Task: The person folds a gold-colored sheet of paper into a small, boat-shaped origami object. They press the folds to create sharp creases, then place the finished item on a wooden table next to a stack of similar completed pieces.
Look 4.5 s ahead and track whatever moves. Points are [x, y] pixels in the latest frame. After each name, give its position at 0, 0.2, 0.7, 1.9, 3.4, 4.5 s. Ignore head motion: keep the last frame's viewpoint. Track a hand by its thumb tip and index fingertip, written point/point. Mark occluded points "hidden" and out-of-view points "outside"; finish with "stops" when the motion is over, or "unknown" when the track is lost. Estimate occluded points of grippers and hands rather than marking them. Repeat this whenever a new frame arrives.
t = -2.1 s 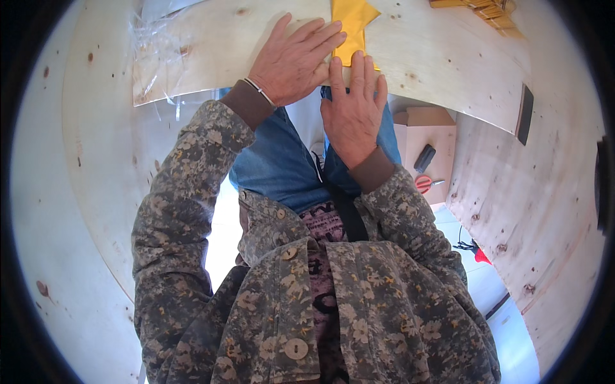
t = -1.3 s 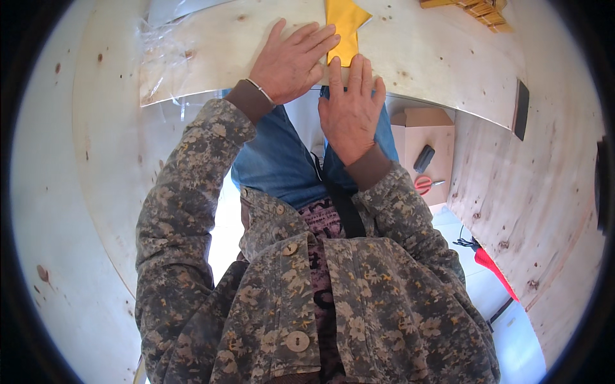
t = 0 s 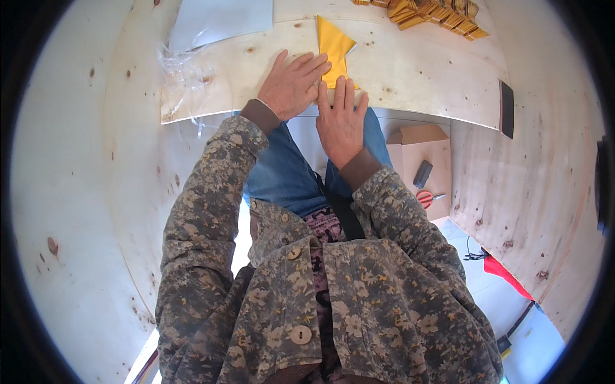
gold foil paper sheet: [334, 56] [334, 55] [330, 84] [356, 95] [373, 106] [386, 118]
left hand: [315, 85]/[327, 63] [318, 86]/[327, 64] [319, 109]/[326, 92] [275, 117]/[294, 101] [307, 118]/[319, 106] [307, 114]/[316, 95]
right hand: [323, 110]/[324, 84] [324, 113]/[325, 83] [374, 109]/[391, 87] [349, 128]/[345, 109] [318, 142]/[310, 117] [318, 154]/[321, 120]

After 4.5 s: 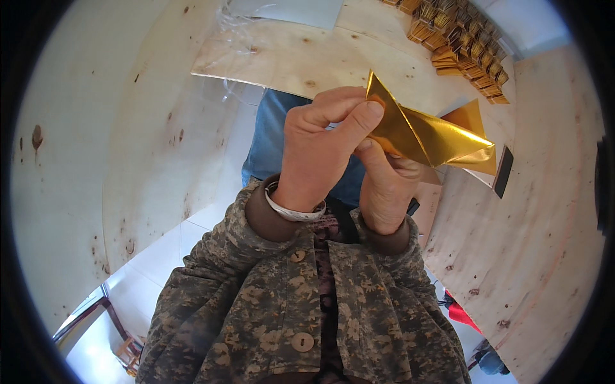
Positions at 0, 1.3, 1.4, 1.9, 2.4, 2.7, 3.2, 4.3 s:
gold foil paper sheet: [428, 134] [408, 114] [392, 102] [359, 94] [359, 90] [362, 89] [360, 88] [356, 86]
left hand: [367, 107]/[376, 96] [364, 91]/[368, 93] [356, 76]/[358, 80] [357, 62]/[358, 53] [357, 64]/[366, 58] [352, 99]/[359, 76] [344, 120]/[354, 105] [340, 110]/[344, 102]
right hand: [360, 145]/[373, 118] [355, 131]/[346, 123] [349, 141]/[340, 135] [383, 153]/[385, 139] [358, 136]/[366, 104] [358, 134]/[364, 107] [360, 132]/[364, 106] [369, 110]/[365, 99]

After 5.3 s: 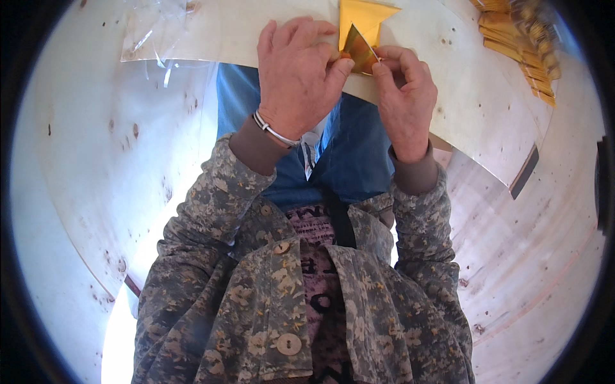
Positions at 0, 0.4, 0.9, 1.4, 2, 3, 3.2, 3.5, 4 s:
left hand: [345, 64]/[331, 58] [340, 73]/[353, 47] [336, 65]/[353, 42] [330, 60]/[349, 41] [329, 62]/[349, 40] [319, 52]/[345, 39] [323, 57]/[345, 40] [330, 76]/[347, 43] [334, 78]/[350, 44]
right hand: [375, 65]/[379, 53] [377, 61]/[379, 54] [380, 61]/[379, 53] [380, 59]/[378, 53] [380, 57]/[380, 52] [302, 110]/[339, 66] [302, 110]/[338, 66] [340, 93]/[372, 48] [357, 69]/[374, 11]

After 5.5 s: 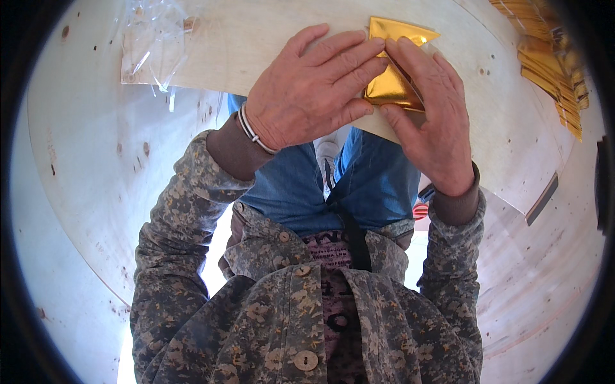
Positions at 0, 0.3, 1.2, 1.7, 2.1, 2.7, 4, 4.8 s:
gold foil paper sheet: [392, 65] [385, 62] [383, 60] [377, 60] [388, 59] [392, 63] [393, 60] [392, 57]
left hand: [365, 105]/[383, 60] [357, 92]/[378, 59] [345, 82]/[365, 57] [343, 81]/[360, 57] [347, 90]/[371, 58] [364, 103]/[381, 60] [350, 83]/[377, 57] [346, 79]/[374, 52]
right hand: [390, 103]/[396, 45] [367, 122]/[391, 65] [316, 147]/[356, 94] [332, 138]/[355, 95] [345, 144]/[389, 89] [387, 105]/[416, 39] [387, 123]/[403, 77] [325, 140]/[368, 88]

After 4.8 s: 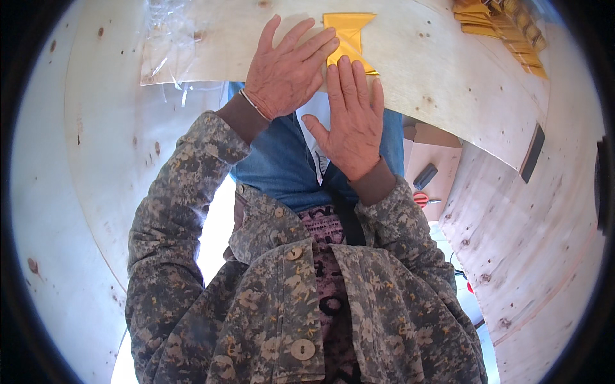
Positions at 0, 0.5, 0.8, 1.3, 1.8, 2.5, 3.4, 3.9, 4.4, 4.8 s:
gold foil paper sheet: [347, 42] [344, 42] [346, 42] [347, 42] [347, 43] [336, 56] [370, 114] [399, 139] [404, 156] [394, 157]
left hand: [317, 66]/[334, 42] [314, 64]/[334, 40] [313, 63]/[335, 40] [319, 63]/[335, 38] [326, 65]/[337, 39] [321, 86]/[336, 67] [286, 134]/[316, 124] [297, 146]/[322, 123] [291, 167]/[328, 159] [288, 161]/[327, 146]
right hand: [308, 117]/[332, 67] [314, 114]/[339, 64] [324, 111]/[358, 63] [324, 111]/[334, 69] [325, 106]/[330, 66] [345, 125]/[347, 111] [378, 158]/[336, 127] [374, 161]/[368, 134] [333, 186]/[323, 159] [311, 193]/[302, 169]

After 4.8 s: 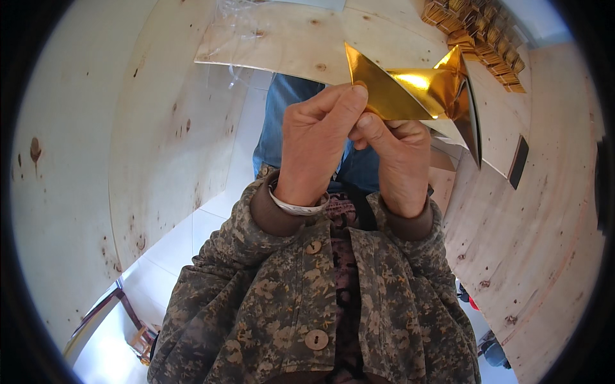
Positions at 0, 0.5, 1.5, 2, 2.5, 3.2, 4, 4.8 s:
gold foil paper sheet: [413, 93] [419, 100] [431, 124] [431, 127] [438, 122] [447, 122] [402, 90] [398, 72]
left hand: [355, 87]/[373, 91] [361, 92]/[376, 96] [370, 83]/[384, 84] [362, 66]/[380, 68] [383, 83]/[396, 107] [397, 108]/[400, 118] [367, 63]/[372, 69] [384, 89]/[383, 75]
right hand: [363, 117]/[353, 110] [363, 119]/[356, 111] [370, 133]/[375, 116] [364, 137]/[371, 122] [377, 128]/[375, 118] [385, 123]/[381, 116] [431, 115]/[417, 94] [402, 109]/[414, 82]

